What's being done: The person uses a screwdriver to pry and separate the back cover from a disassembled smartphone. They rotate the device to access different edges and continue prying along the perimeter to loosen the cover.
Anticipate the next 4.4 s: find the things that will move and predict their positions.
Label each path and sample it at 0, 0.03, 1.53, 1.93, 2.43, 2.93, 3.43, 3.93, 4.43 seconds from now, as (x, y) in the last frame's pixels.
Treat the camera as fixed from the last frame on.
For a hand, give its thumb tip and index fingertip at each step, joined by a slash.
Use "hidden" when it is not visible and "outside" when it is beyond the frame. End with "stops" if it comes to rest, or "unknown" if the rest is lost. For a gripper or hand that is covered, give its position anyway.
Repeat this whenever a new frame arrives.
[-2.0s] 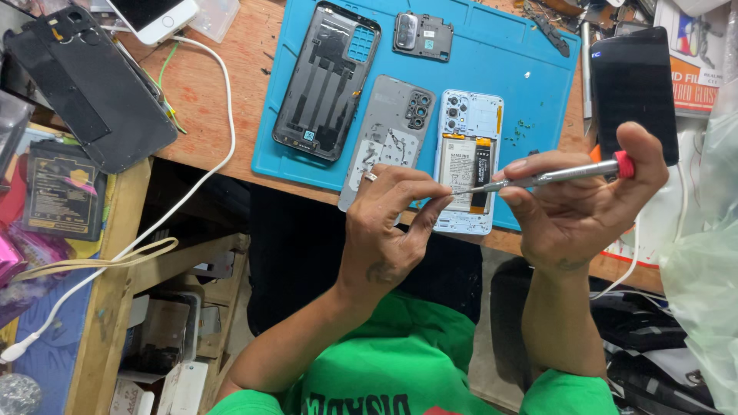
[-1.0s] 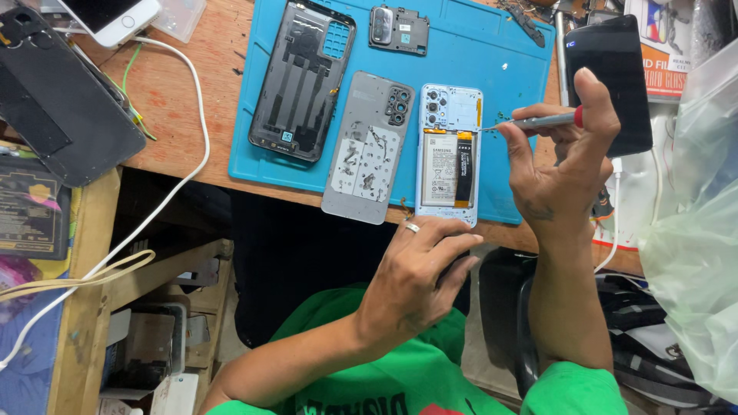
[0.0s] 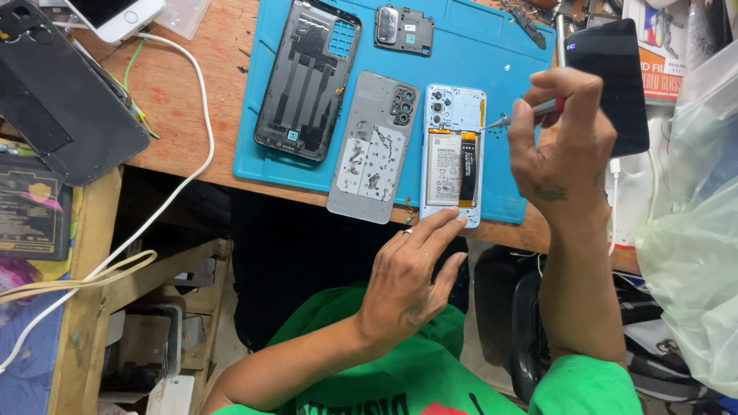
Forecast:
silver screwdriver with red cap: (533, 112) (533, 113) (529, 120) (478, 169) (451, 163) (513, 199) (538, 225) (560, 257) (557, 258)
left hand: (460, 258)/(461, 217) (460, 258)/(461, 217) (453, 259)/(456, 225) (422, 255)/(427, 229) (389, 245)/(390, 221) (419, 216)/(407, 192) (437, 228)/(436, 217) (452, 239)/(447, 231) (454, 246)/(454, 235)
right hand: (517, 100)/(545, 87) (514, 98)/(544, 86) (505, 114)/(551, 99) (454, 175)/(504, 154) (428, 168)/(469, 146) (491, 198)/(554, 182) (510, 227)/(582, 206) (531, 255)/(612, 239) (523, 256)/(607, 240)

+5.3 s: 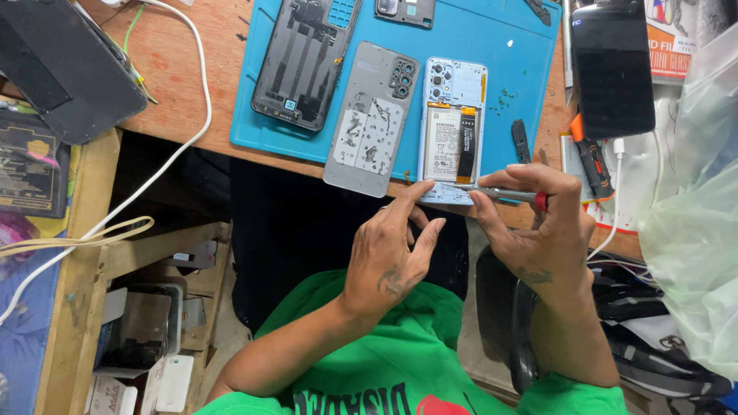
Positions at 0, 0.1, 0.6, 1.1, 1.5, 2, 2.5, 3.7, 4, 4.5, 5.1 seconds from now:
silver screwdriver with red cap: (504, 193) (503, 192) (492, 185) (489, 181) (493, 185) (483, 179) (484, 181) (514, 201) (525, 210) (541, 231) (536, 206)
left hand: (440, 225)/(429, 181) (440, 226)/(429, 180) (441, 235)/(424, 180) (448, 255)/(426, 185) (439, 255)/(412, 183) (436, 250)/(406, 179) (427, 251)/(405, 186) (420, 220)/(417, 196) (433, 229)/(433, 220) (446, 232)/(441, 220) (441, 227)/(436, 181)
right hand: (473, 195)/(520, 168) (472, 193)/(517, 166) (458, 184)/(490, 159) (468, 169)/(486, 151) (464, 177)/(491, 159) (457, 181)/(493, 168) (464, 181)/(504, 166) (517, 197)/(554, 185) (537, 206)/(569, 192) (525, 228)/(587, 215) (507, 205)/(557, 194)

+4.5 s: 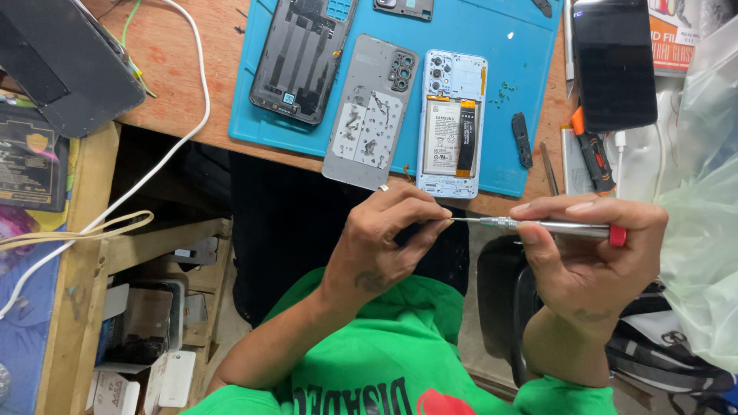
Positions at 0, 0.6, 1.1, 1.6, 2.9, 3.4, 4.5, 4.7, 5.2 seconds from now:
silver screwdriver with red cap: (542, 226) (537, 201) (529, 196) (515, 187) (515, 188) (506, 190) (515, 183) (521, 180) (542, 182)
left hand: (447, 227)/(442, 215) (442, 223)/(436, 176) (440, 224)/(433, 176) (437, 223)/(432, 175) (436, 223)/(431, 175) (436, 223)/(434, 176) (446, 226)/(445, 177) (455, 229)/(457, 179) (460, 229)/(469, 180)
right hand: (526, 222)/(589, 209) (508, 200)/(557, 188) (500, 194)/(549, 184) (495, 185)/(526, 159) (487, 174)/(502, 147) (486, 205)/(500, 168) (492, 188)/(514, 166) (498, 177)/(535, 152) (519, 178)/(556, 152)

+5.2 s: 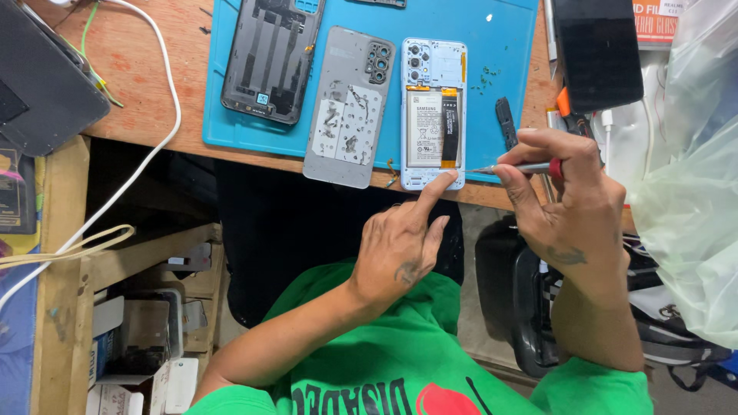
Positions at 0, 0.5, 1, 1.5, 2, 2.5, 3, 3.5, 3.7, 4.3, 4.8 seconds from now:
silver screwdriver with red cap: (521, 168) (512, 186) (497, 201) (505, 204) (552, 210) (564, 207) (563, 207) (568, 211) (565, 209) (541, 209) (580, 219)
light blue smartphone with exposed battery: (434, 114) (434, 114) (434, 114) (450, 116) (467, 128) (496, 158) (491, 161) (424, 160) (415, 168) (415, 144) (422, 144)
left hand: (444, 220)/(450, 169) (424, 210)/(425, 203) (429, 224)/(412, 178) (450, 177)/(438, 157) (456, 216)/(447, 192) (459, 226)/(456, 201) (459, 228)/(455, 205) (453, 239)/(448, 199) (456, 253)/(458, 220) (448, 201)/(470, 175) (414, 202)/(459, 169)
right hand: (499, 165)/(533, 136) (488, 190)/(502, 154) (457, 208)/(475, 162) (468, 211)/(478, 168) (507, 204)/(501, 185) (510, 204)/(506, 192) (512, 202)/(506, 194) (507, 212)/(501, 193) (504, 210)/(495, 191) (485, 211)/(482, 190) (645, 236)/(565, 205)

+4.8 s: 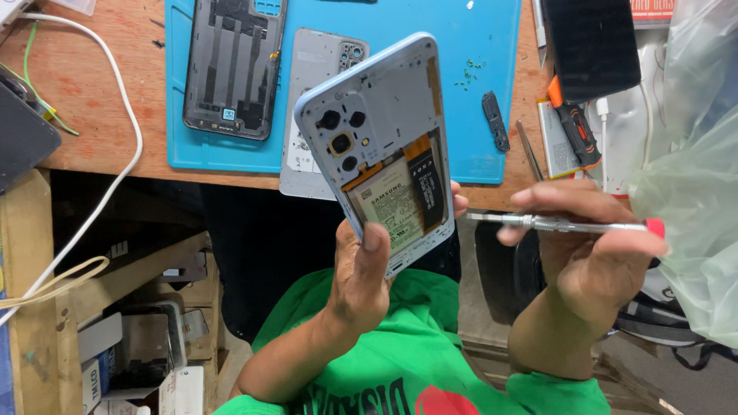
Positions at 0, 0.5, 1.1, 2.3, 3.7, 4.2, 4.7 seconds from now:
silver screwdriver with red cap: (565, 224) (564, 274) (553, 277) (564, 227) (487, 235) (496, 210) (488, 198)
light blue smartphone with exposed battery: (384, 156) (408, 164) (430, 181) (352, 133) (364, 123) (391, 108) (399, 102)
left hand: (372, 229)/(429, 178) (385, 259)/(444, 212) (405, 286)/(443, 203) (301, 193)/(391, 146) (334, 173)/(394, 135) (360, 157)/(412, 125) (371, 158)/(410, 116)
right hand: (636, 244)/(550, 206) (510, 269)/(532, 247) (489, 260)/(512, 244) (529, 218)/(531, 198) (465, 236)/(509, 228) (481, 219)/(507, 204) (473, 218)/(505, 181)

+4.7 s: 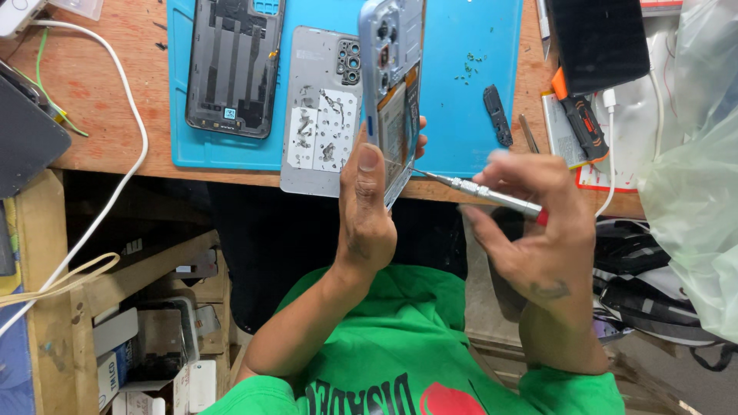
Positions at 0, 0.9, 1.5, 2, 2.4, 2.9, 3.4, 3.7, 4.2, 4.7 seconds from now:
silver screwdriver with red cap: (484, 193) (487, 183) (484, 158) (441, 173) (430, 164) (452, 158) (487, 149) (478, 208) (468, 216) (460, 205)
light blue smartphone with exposed battery: (393, 98) (401, 88) (372, 93) (403, 91) (390, 89) (389, 85) (346, 82) (367, 87) (390, 93) (417, 83)
left hand: (362, 155)/(405, 112) (374, 140)/(415, 103) (343, 138)/(399, 99) (373, 164)/(414, 120) (362, 149)/(412, 115) (359, 139)/(407, 118) (319, 130)/(381, 92) (329, 132)/(399, 101) (352, 145)/(416, 108) (378, 154)/(420, 106)
right hand: (469, 212)/(501, 174) (479, 188)/(502, 160) (479, 178)/(498, 143) (421, 165)/(425, 159) (418, 163)/(430, 160) (437, 163)/(444, 162) (473, 159)/(469, 130) (461, 208)/(485, 192) (454, 216)/(478, 209) (455, 211)/(462, 195)

